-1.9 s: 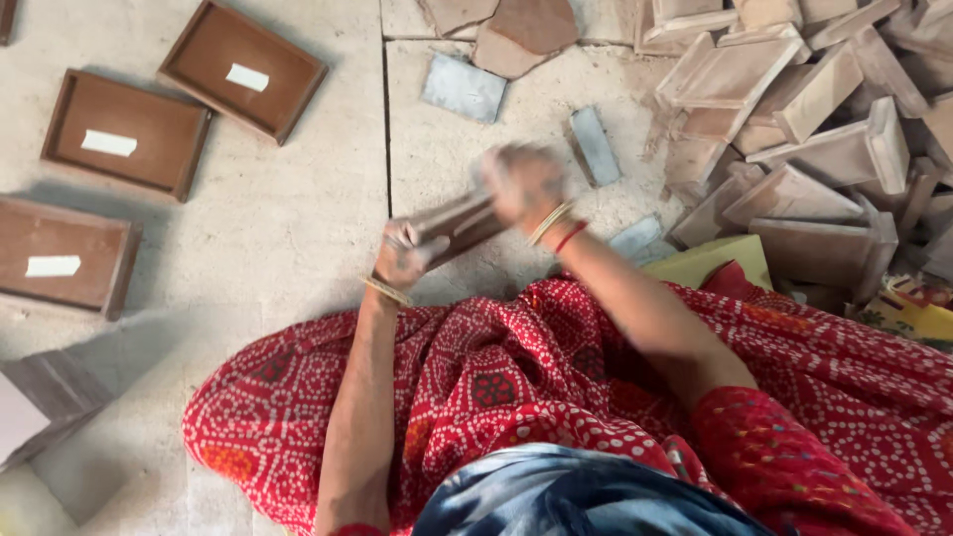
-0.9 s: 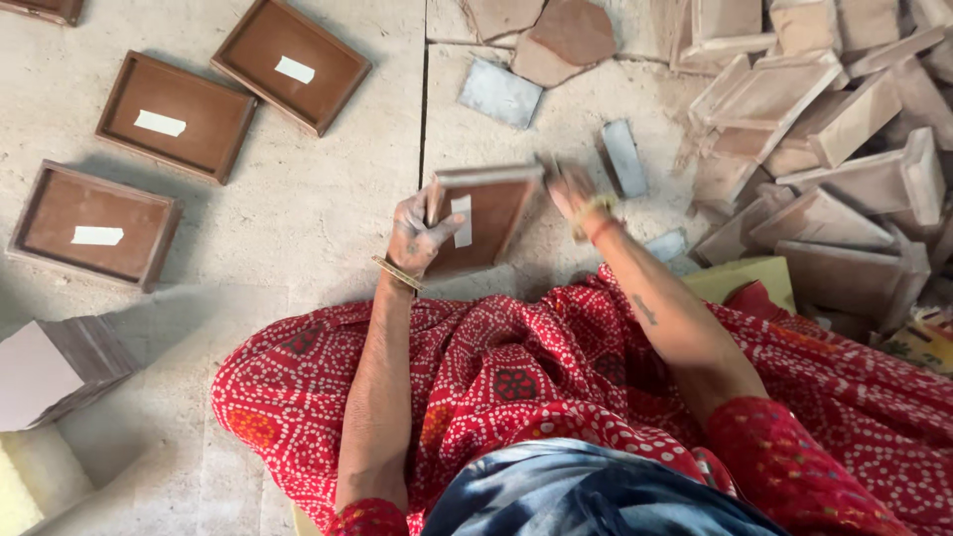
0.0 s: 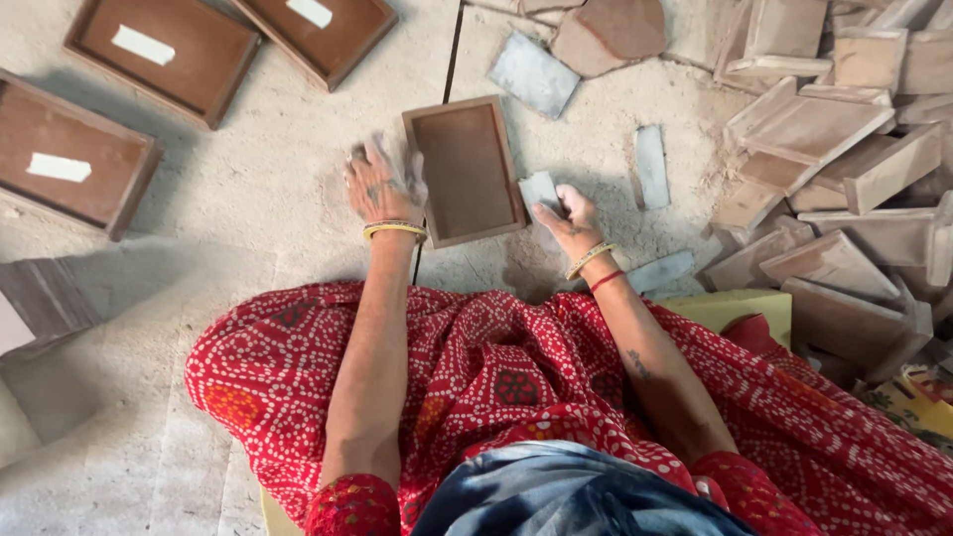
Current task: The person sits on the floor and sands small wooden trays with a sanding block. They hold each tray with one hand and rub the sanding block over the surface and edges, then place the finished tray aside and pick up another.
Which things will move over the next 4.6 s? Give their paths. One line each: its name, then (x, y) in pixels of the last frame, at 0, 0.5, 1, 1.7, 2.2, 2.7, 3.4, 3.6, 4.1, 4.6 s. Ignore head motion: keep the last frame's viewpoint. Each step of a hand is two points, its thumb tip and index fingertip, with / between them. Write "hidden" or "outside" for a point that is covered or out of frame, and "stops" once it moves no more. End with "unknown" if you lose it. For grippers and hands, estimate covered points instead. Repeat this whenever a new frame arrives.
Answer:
brown wooden tray: (465, 170) (463, 183) (463, 187) (466, 172) (469, 197) (470, 199) (439, 165) (444, 168) (449, 187) (460, 187)
pale gray sanding block: (542, 199) (508, 148) (502, 114) (549, 222) (515, 182) (494, 131) (555, 220) (553, 212) (514, 174) (503, 143)
left hand: (418, 154)/(371, 129) (422, 159)/(402, 121) (424, 166)/(403, 126) (422, 158)/(402, 119) (431, 196)/(404, 148) (428, 190)/(407, 145) (386, 177)/(357, 156) (397, 183)/(357, 168) (423, 177)/(392, 147) (423, 176)/(392, 148)
right hand: (534, 202)/(544, 204) (503, 152)/(526, 164) (492, 117)/(519, 129) (537, 232)/(546, 225) (503, 175)/(522, 172) (474, 122)/(500, 112) (547, 221)/(554, 220) (545, 215)/(552, 216) (504, 170)/(531, 178) (497, 143)/(508, 151)

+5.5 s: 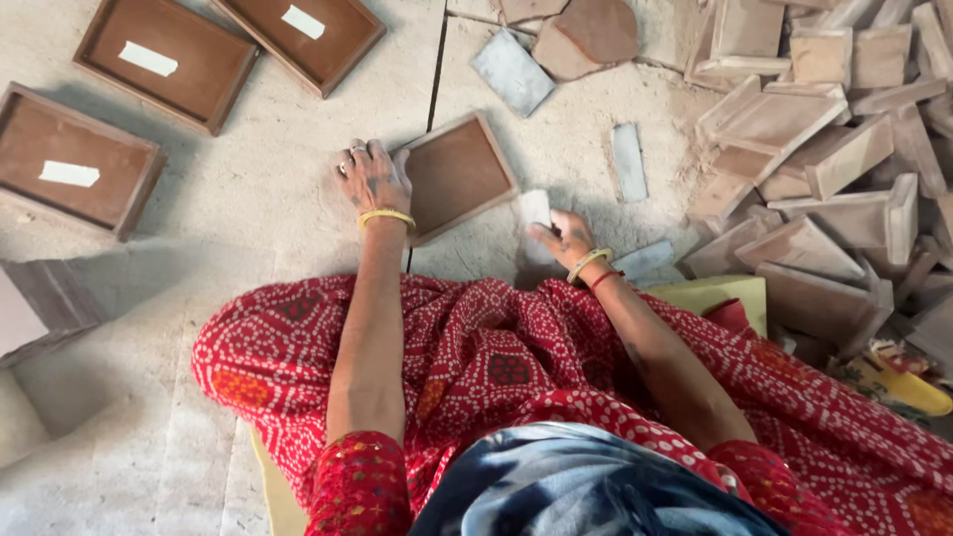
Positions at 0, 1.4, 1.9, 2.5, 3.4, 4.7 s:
brown wooden tray: (450, 176) (453, 202) (453, 196) (454, 199) (443, 193) (451, 202)
pale gray sanding block: (536, 222) (473, 123) (492, 164) (486, 163) (534, 210) (525, 189)
left hand: (404, 148)/(378, 146) (413, 179)/(382, 153) (412, 173)/(380, 148) (410, 177)/(379, 149) (387, 185)/(343, 177) (411, 188)/(374, 174)
right hand: (527, 228)/(537, 227) (464, 125)/(494, 134) (480, 166)/(495, 164) (477, 159)/(495, 155) (529, 220)/(535, 222) (520, 195)/(535, 203)

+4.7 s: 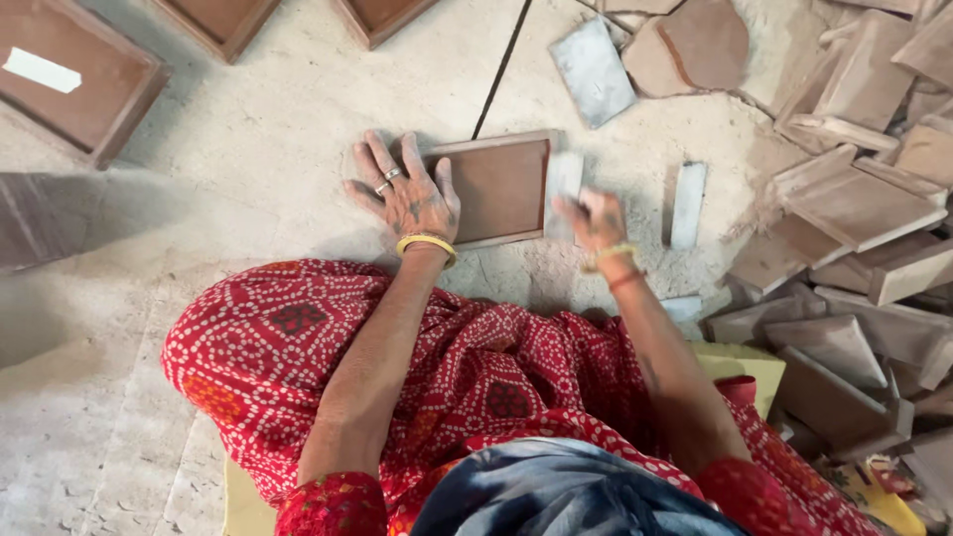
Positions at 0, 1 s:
brown wooden tray: (482, 191) (454, 160)
pale gray sanding block: (563, 192) (580, 217)
left hand: (443, 165)/(405, 139) (419, 147)/(391, 117)
right hand: (556, 198)/(568, 209) (565, 223)/(571, 224)

